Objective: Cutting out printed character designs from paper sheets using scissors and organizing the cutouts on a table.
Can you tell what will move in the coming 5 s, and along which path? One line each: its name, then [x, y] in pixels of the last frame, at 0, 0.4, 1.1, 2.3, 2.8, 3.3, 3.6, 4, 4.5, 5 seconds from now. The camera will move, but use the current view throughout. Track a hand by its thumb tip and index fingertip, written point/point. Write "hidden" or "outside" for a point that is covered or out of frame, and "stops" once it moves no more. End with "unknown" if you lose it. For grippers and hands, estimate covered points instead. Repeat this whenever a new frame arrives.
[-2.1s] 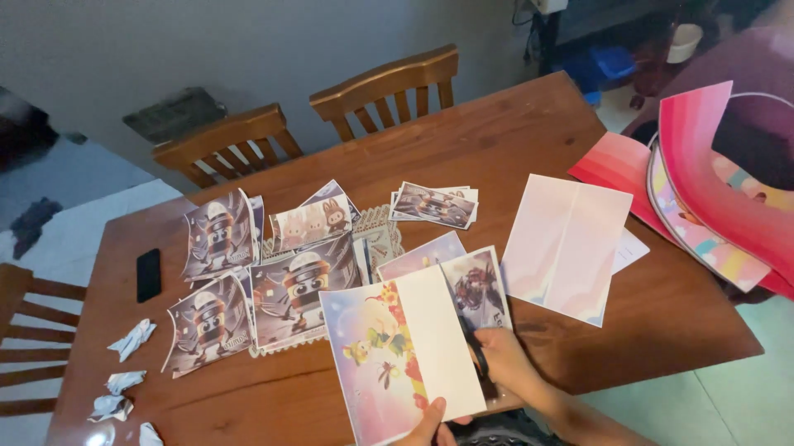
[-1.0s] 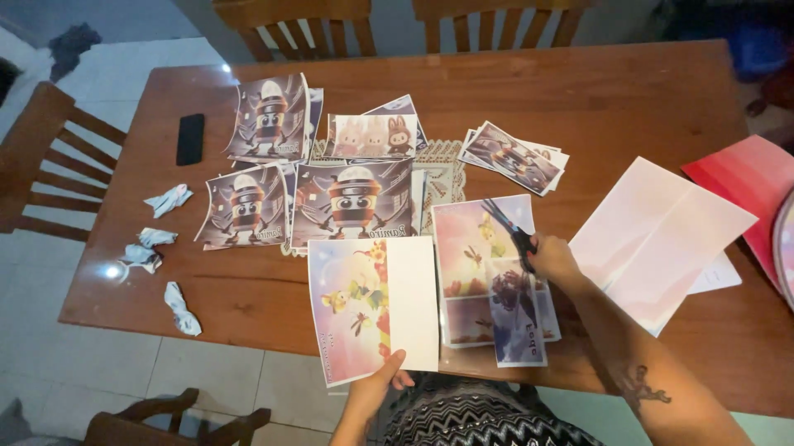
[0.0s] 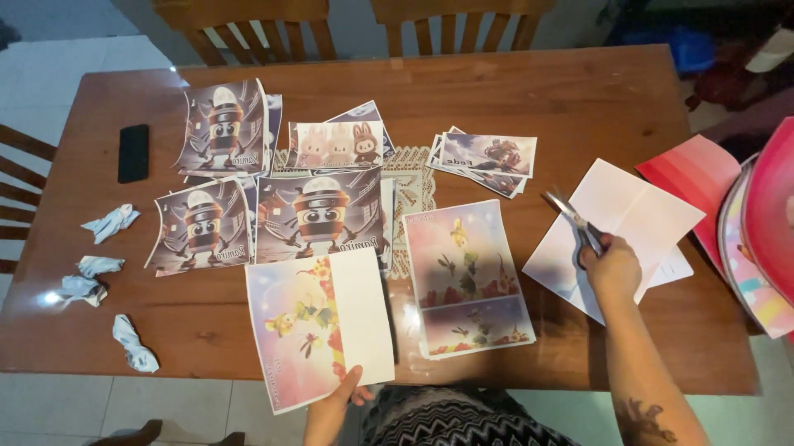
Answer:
red and black scissors: [581, 227] [592, 251] stops
fairy print sheet with blank strip: [320, 327] [428, 308] [425, 388] [181, 336] [94, 311] stops
two-panel fairy print sheet: [468, 276] [468, 276] [468, 276] [468, 276] [468, 276] [468, 276] [468, 276] [468, 276] [477, 281] [444, 309]
left hand: [359, 369]/[362, 395] [458, 373]/[460, 347] [454, 392]/[444, 360] [201, 341]/[189, 357] [370, 329]/[368, 310] [426, 367]/[439, 335] [435, 361]/[439, 330] [436, 359]/[439, 329] [454, 354]/[443, 315] [425, 345]/[422, 337]
right hand: [588, 252]/[598, 246] [490, 381]/[449, 355] [426, 357]/[413, 365] [478, 320]/[478, 323] [500, 307]/[499, 291] [538, 327]/[530, 314] [547, 319]/[533, 320] [548, 321]/[531, 328] [515, 325]/[517, 315] [450, 419]/[453, 364]

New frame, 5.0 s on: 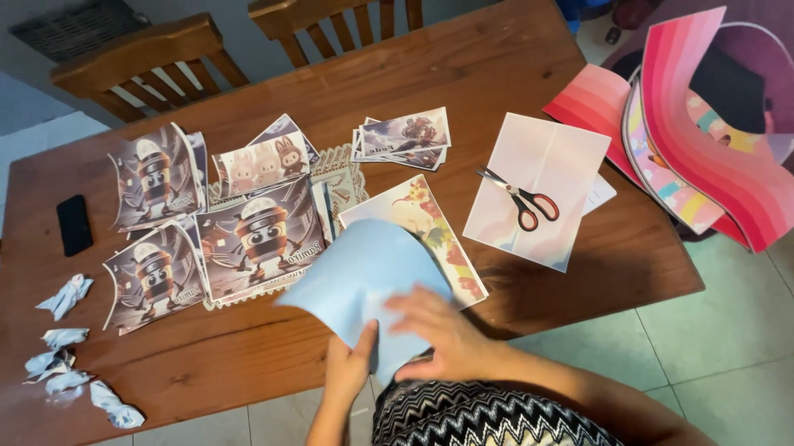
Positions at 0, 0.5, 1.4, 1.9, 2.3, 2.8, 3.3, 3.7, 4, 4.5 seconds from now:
two-panel fairy print sheet: [366, 285] [375, 341] [367, 335] [319, 319] [60, 378] [82, 358] stops
full-page fairy print sheet: [428, 223] [428, 223] [428, 223] [428, 223] [428, 223] [428, 223] [428, 223] [402, 244] [404, 244] [446, 231]
left hand: [374, 325]/[376, 319] [395, 392]/[374, 310] [361, 349]/[356, 320] [318, 339]/[303, 328] [88, 367]/[62, 399] [387, 327]/[388, 300] [418, 335]/[409, 300] [405, 306]/[406, 305] [413, 311]/[410, 311] [379, 306]/[379, 302]
right hand: [400, 385]/[391, 333] [385, 333]/[379, 339] [366, 345]/[365, 340] [383, 339]/[397, 332] [464, 288]/[469, 262] [476, 273]/[475, 266] [485, 270]/[479, 270] [484, 268]/[478, 268] [473, 258]/[457, 275] [491, 261]/[481, 255]

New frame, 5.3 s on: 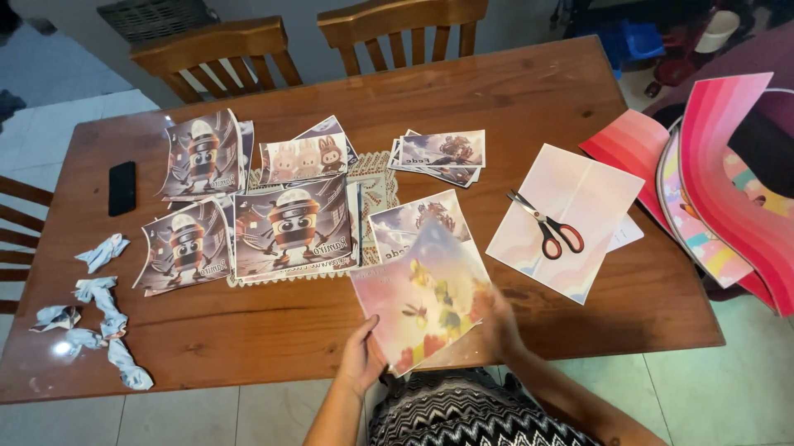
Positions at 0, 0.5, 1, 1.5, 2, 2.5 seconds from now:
full-page fairy print sheet: [422, 297] [392, 296] [414, 329] [381, 335] [396, 354] hidden
left hand: [377, 318]/[389, 309] [372, 316]/[371, 309] [414, 345]/[414, 303] [411, 346]/[409, 348] [397, 355]/[393, 350] [381, 342]/[379, 341]
right hand: [475, 299]/[469, 288] [422, 347]/[388, 333] [406, 332]/[389, 298] [406, 322]/[385, 303] [406, 347]/[407, 337] [375, 361]/[395, 365]

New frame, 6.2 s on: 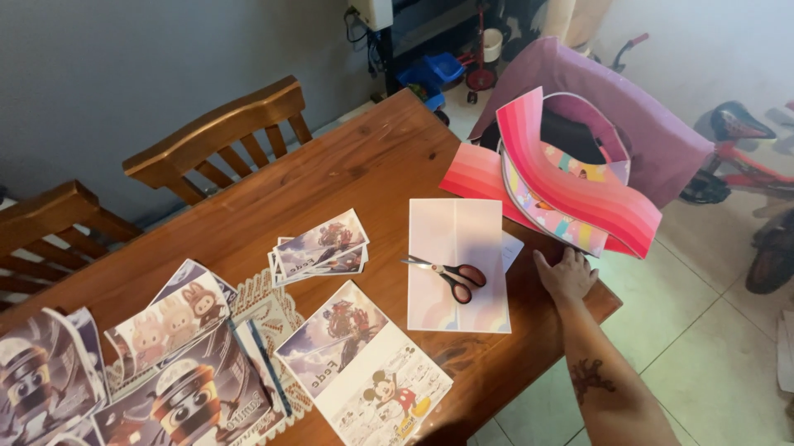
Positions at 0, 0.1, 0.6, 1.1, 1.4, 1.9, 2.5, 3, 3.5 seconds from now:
red and black scissors: [447, 273] [447, 273] [447, 273] [447, 273] [447, 273] [447, 273] [447, 273] [437, 274] [424, 357]
Mickey and samurai print sheet: [363, 365] [363, 365] [363, 365] [363, 365] [356, 379] [369, 386] [359, 413] [293, 436] outside
right hand: [534, 250]/[565, 252] [536, 252]/[565, 255] [459, 350]/[459, 349] [446, 366]/[442, 365] [443, 363]/[444, 361] [426, 384]/[424, 378] [431, 292]/[430, 288] [452, 278]/[460, 265] [423, 355]/[427, 340]

